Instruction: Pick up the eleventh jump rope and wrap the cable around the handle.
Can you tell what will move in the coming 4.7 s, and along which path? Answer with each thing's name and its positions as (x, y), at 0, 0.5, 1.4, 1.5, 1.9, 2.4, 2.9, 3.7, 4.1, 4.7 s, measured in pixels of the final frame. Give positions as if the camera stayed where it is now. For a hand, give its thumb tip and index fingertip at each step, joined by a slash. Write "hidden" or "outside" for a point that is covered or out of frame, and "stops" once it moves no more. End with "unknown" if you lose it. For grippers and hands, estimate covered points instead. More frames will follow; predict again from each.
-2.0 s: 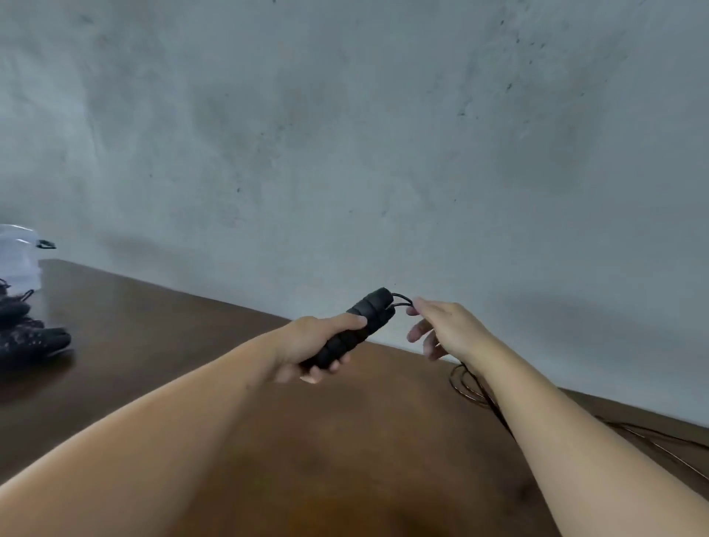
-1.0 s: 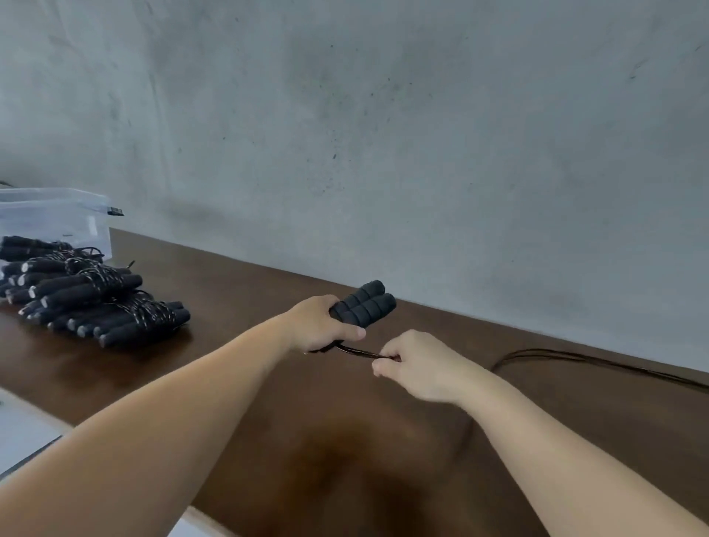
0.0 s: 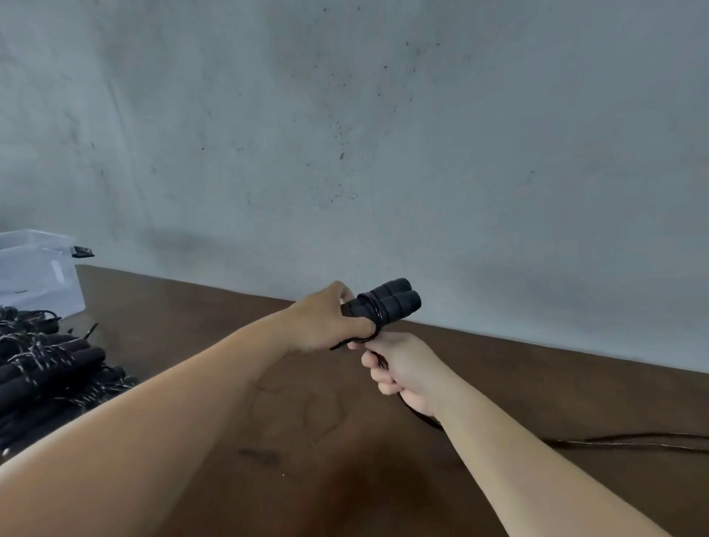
black jump rope: (371, 311) (361, 369) (342, 312) (344, 318) (344, 348) (352, 364) (363, 323) (366, 365) (374, 348) (368, 293)
left hand: (373, 330)/(357, 309) (351, 392)/(363, 351) (319, 335)/(346, 309) (335, 342)/(346, 303) (334, 372)/(357, 340) (322, 386)/(381, 348) (332, 346)/(379, 305) (357, 382)/(367, 347) (340, 370)/(377, 316) (365, 314)/(368, 269)
right hand: (364, 340)/(355, 353) (373, 387)/(384, 398) (348, 336)/(332, 355) (344, 352)/(330, 372) (349, 371)/(361, 386) (356, 329)/(363, 331) (379, 319)/(374, 326) (349, 359)/(358, 354) (375, 313)/(377, 316) (363, 339)/(359, 362)

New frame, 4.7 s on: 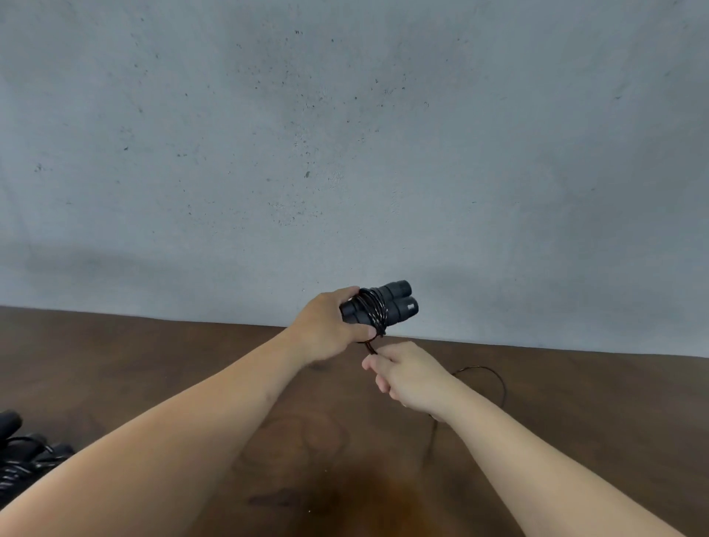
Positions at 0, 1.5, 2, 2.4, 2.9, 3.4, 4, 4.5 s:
black jump rope: (371, 310) (377, 311) (382, 350) (397, 384) (415, 381) (410, 364) (388, 359) (384, 357)
left hand: (374, 331)/(364, 287) (375, 339)/(372, 299) (368, 366)/(378, 329) (394, 408)/(399, 384) (416, 390)/(429, 375) (425, 381)/(421, 333) (406, 391)/(396, 331) (401, 387)/(389, 334)
right hand: (372, 355)/(370, 378) (379, 344)/(386, 367) (414, 367)/(414, 366) (393, 368)/(405, 354) (415, 348)/(419, 348) (420, 333)/(411, 334) (396, 306)/(391, 324) (415, 318)/(430, 335)

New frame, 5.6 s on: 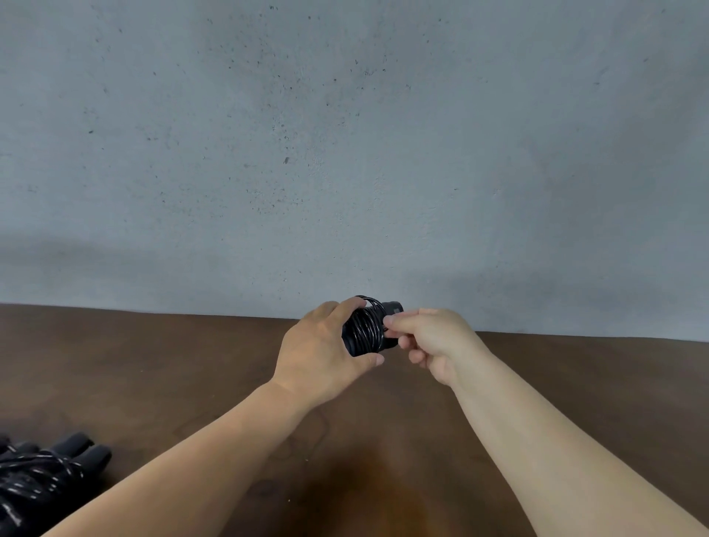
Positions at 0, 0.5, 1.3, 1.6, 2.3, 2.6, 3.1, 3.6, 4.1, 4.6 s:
black jump rope: (367, 329) (361, 333) (366, 337) (368, 338) (366, 331) (354, 321) (364, 329) (354, 334) (273, 395) outside
left hand: (384, 354)/(365, 296) (377, 358)/(362, 305) (381, 366)/(368, 309) (383, 365)/(371, 311) (372, 348)/(363, 305) (370, 343)/(339, 296) (384, 352)/(356, 319) (332, 321)/(339, 318) (255, 366)/(253, 356) (77, 493)/(107, 476)
right hand: (384, 323)/(389, 323) (377, 330)/(373, 337) (384, 339)/(384, 344) (389, 340)/(389, 344) (379, 336)/(379, 335) (375, 351)/(374, 345) (384, 321)/(363, 336) (376, 320)/(364, 331) (281, 347)/(278, 379) (139, 460)/(133, 506)

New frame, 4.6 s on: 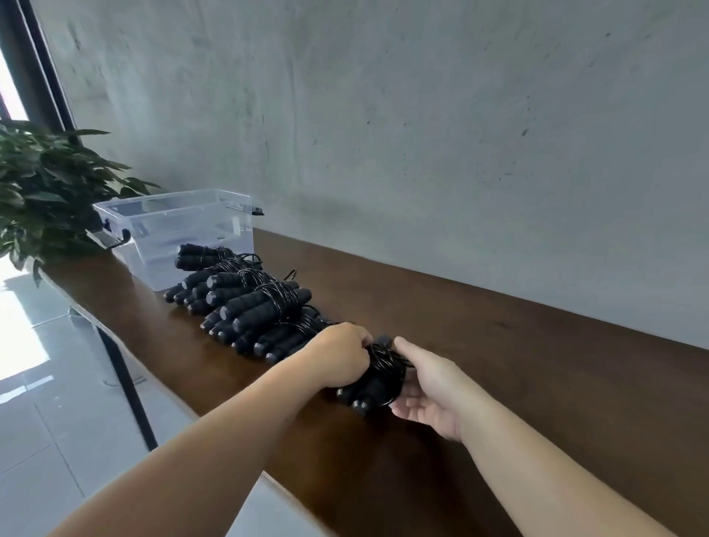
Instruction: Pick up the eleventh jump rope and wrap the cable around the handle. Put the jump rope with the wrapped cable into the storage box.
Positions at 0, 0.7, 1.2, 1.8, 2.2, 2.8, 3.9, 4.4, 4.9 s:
black jump rope: (374, 376) (359, 380) (336, 379) hidden hidden hidden hidden hidden hidden
black jump rope: (213, 259) (213, 259) (213, 259) (213, 259) (213, 259) (206, 248) (190, 197) (213, 232) (218, 241)
left hand: (361, 346)/(371, 347) (358, 344)/(366, 336) (319, 280)/(285, 302) (167, 211)/(153, 233) (182, 220)/(179, 233) (204, 236)/(197, 239) (178, 192)/(187, 200) (202, 232)/(215, 235) (208, 241)/(216, 248)
right hand: (393, 342)/(385, 370) (400, 341)/(407, 364) (351, 272)/(340, 294) (206, 219)/(201, 229) (203, 226)/(200, 232) (216, 239)/(205, 248) (199, 194)/(203, 194) (219, 225)/(226, 223) (226, 233)/(230, 239)

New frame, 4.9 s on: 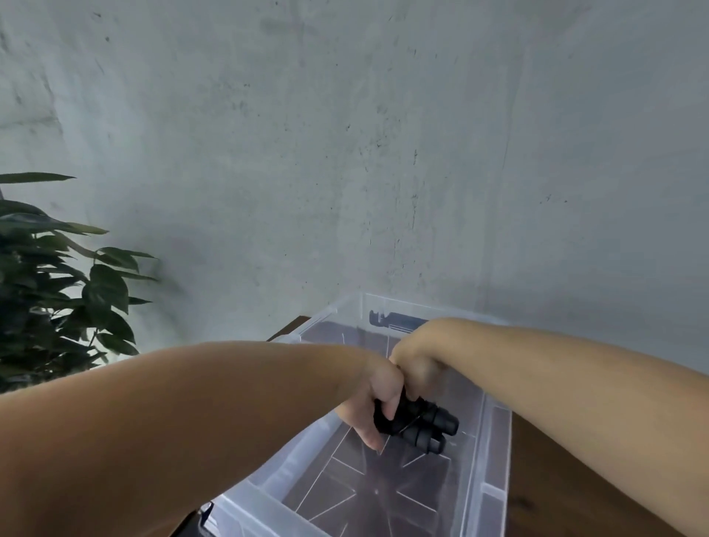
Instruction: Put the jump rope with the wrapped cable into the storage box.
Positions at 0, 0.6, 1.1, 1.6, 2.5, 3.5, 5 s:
black jump rope: (408, 417) (406, 418) (404, 436) stops
black jump rope: outside outside outside outside outside (579, 329) (386, 446)
left hand: (380, 417)/(379, 419) (375, 407)/(385, 411) (404, 333)/(403, 338) (613, 313)/(612, 323) outside (493, 268)/(514, 278) (338, 443)/(333, 452)
right hand: (409, 390)/(402, 393) (407, 380)/(396, 381) (411, 324)/(404, 335) (599, 307)/(598, 319) outside (562, 272)/(555, 275) (386, 389)/(376, 399)

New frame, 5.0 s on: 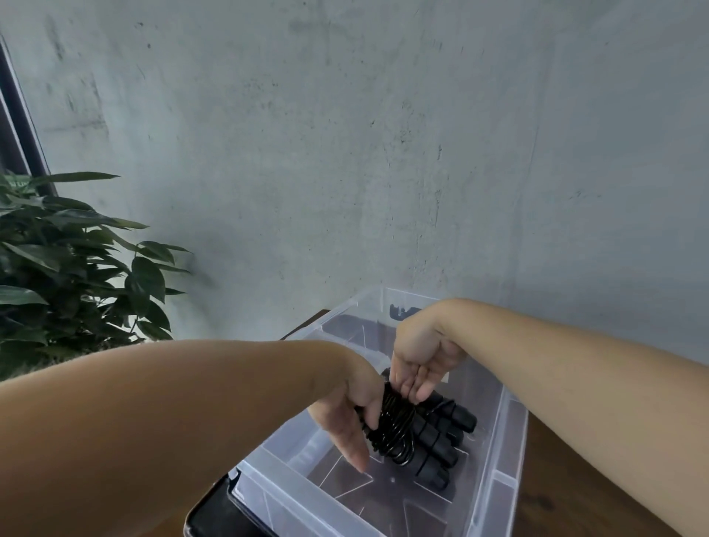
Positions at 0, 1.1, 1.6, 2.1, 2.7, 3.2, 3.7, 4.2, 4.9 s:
black jump rope: (403, 436) (427, 502) stops
black jump rope: outside outside outside outside outside (662, 359) (407, 348) (391, 454) (400, 466)
left hand: (357, 431)/(352, 440) (426, 307)/(428, 324) outside outside outside (698, 345)/outside (381, 338)/(380, 339) (332, 447)/(344, 448) unknown
right hand: (404, 381)/(394, 391) (441, 284)/(440, 292) outside/(706, 464) outside outside outside (418, 312)/(406, 323) (370, 419)/(372, 431) (362, 434)/(363, 429)

